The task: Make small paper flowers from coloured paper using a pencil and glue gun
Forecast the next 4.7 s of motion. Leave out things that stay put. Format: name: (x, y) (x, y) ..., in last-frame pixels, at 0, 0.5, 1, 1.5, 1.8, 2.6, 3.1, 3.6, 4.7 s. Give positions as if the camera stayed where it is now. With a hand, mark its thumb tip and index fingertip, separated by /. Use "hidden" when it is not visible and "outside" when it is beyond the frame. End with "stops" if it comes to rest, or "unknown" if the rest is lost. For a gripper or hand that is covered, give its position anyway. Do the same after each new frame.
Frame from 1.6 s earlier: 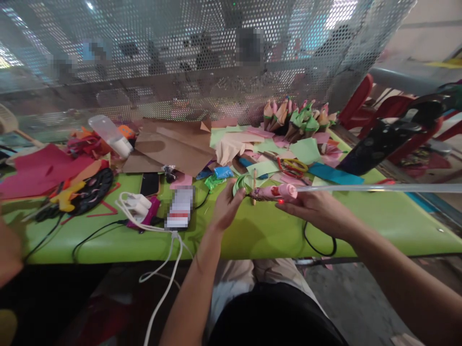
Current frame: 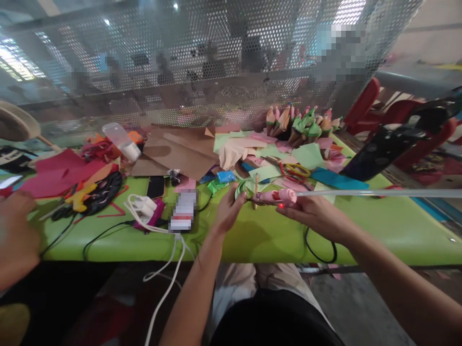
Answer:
pink glue gun: (278, 197) (296, 186) (308, 194) (312, 196) stops
yellow pencil: (256, 191) (256, 191) (256, 191) (256, 191) (256, 191) (256, 191) (256, 191) (256, 191) (299, 195)
right hand: (272, 205)/(304, 215) (290, 195)/(297, 207) (311, 191)/(322, 198) (249, 195)/(241, 198) (248, 194)/(241, 198) (251, 196)/(246, 201) (256, 194)/(250, 196) (268, 191)/(257, 194) (283, 194)/(269, 198)

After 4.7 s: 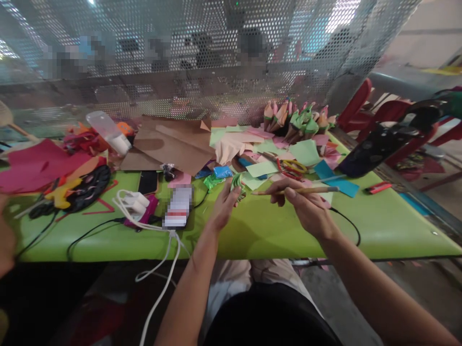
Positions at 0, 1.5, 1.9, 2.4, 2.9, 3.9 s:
yellow pencil: (300, 191) (278, 194) (282, 187) (279, 191) (285, 190) (256, 196)
right hand: (285, 190)/(268, 194) (258, 195)/(252, 203) (260, 192)/(254, 200) (261, 195)/(252, 204) (269, 194)/(259, 201) (252, 197)/(242, 199)

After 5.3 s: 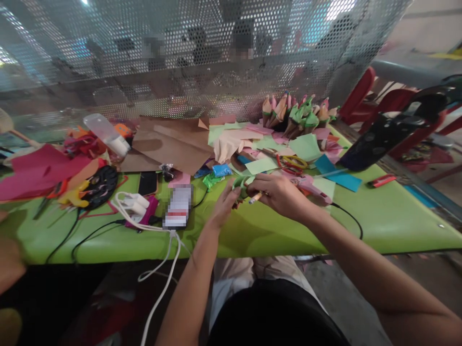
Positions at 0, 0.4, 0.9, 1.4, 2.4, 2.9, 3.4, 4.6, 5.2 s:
yellow pencil: (254, 198) (260, 194) (300, 181) (296, 185) (280, 195) (287, 193) (284, 191) (278, 187) (296, 179)
right hand: (256, 192)/(249, 198) (254, 194)/(248, 195) (288, 172)/(274, 192) (280, 180)/(270, 193) (257, 193)/(258, 201) (268, 191)/(264, 198) (263, 190)/(260, 197) (258, 187)/(261, 196) (272, 178)/(268, 189)

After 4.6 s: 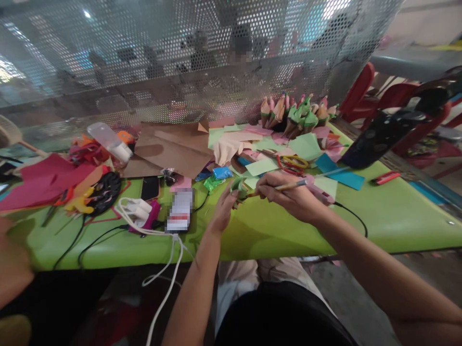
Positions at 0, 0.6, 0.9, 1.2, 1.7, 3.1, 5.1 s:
green paper flower: (239, 187) (237, 187) (236, 186) (237, 184) (243, 183) (215, 172) (233, 179)
yellow pencil: (278, 188) (295, 180) (286, 202) (279, 221) stops
left hand: (239, 189)/(246, 189) (239, 190)/(243, 187) (238, 188)/(242, 184) (239, 188)/(242, 185) (245, 189)/(245, 190) (215, 174)/(225, 176) (227, 181)/(231, 186)
right hand: (258, 189)/(261, 198) (271, 179)/(269, 190) (274, 200)/(260, 203) (257, 201)/(248, 201) (250, 194)/(245, 199) unknown

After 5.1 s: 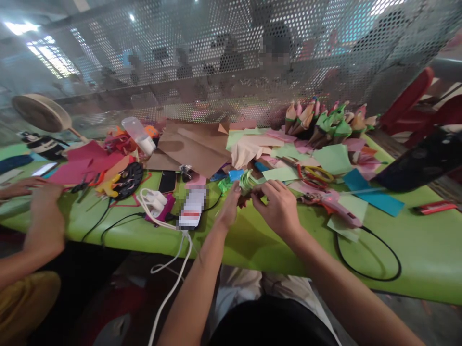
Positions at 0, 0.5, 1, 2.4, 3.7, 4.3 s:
left hand: (242, 184)/(245, 190) (248, 187)/(249, 192) (245, 187)/(249, 186) (246, 186)/(252, 190) (249, 193)/(250, 189) (249, 192)/(251, 188)

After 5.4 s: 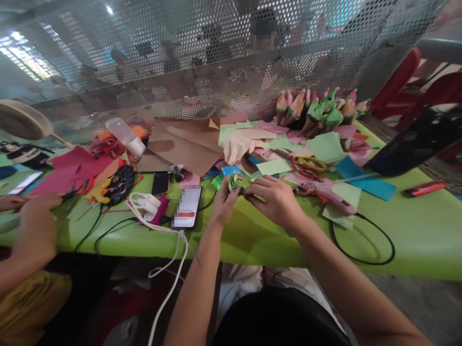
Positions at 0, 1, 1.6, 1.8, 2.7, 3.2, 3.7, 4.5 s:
pink glue gun: (330, 194) (323, 187) (324, 187) (333, 175) (284, 193) (281, 196) stops
right hand: (247, 193)/(242, 196) (318, 186)/(315, 185) (327, 198)/(331, 186) (328, 194)/(338, 177) (283, 209)/(281, 208) (276, 209)/(289, 215) (276, 208)/(293, 217) (275, 208)/(301, 217)

